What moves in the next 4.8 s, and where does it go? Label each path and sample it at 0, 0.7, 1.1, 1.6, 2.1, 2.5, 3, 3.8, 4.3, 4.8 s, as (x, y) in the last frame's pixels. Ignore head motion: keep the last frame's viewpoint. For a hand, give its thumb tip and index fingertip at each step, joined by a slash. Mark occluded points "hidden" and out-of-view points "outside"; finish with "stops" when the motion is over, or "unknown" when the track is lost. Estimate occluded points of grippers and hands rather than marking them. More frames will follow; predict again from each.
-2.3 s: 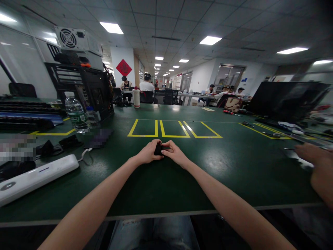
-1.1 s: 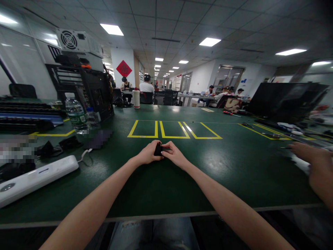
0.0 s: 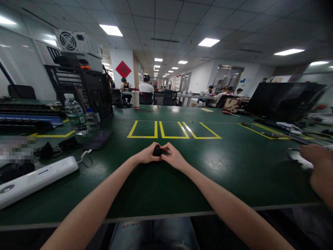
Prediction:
small black plastic assembly: (157, 151) (159, 152) (159, 152) (150, 159) (66, 197) (66, 197) (155, 150) (160, 153) stops
left hand: (162, 159)/(161, 147) (162, 159)/(161, 147) (161, 160)/(161, 147) (151, 168)/(154, 153) (63, 207)/(73, 180) (69, 204)/(79, 179) (158, 159)/(158, 144) (163, 160)/(165, 146) stops
right hand: (163, 156)/(161, 150) (169, 156)/(167, 146) (167, 159)/(167, 151) (155, 167)/(151, 154) (66, 202)/(71, 185) (67, 203)/(76, 185) (158, 154)/(157, 145) (164, 153)/(163, 147) (164, 157)/(164, 149) (163, 152)/(163, 150)

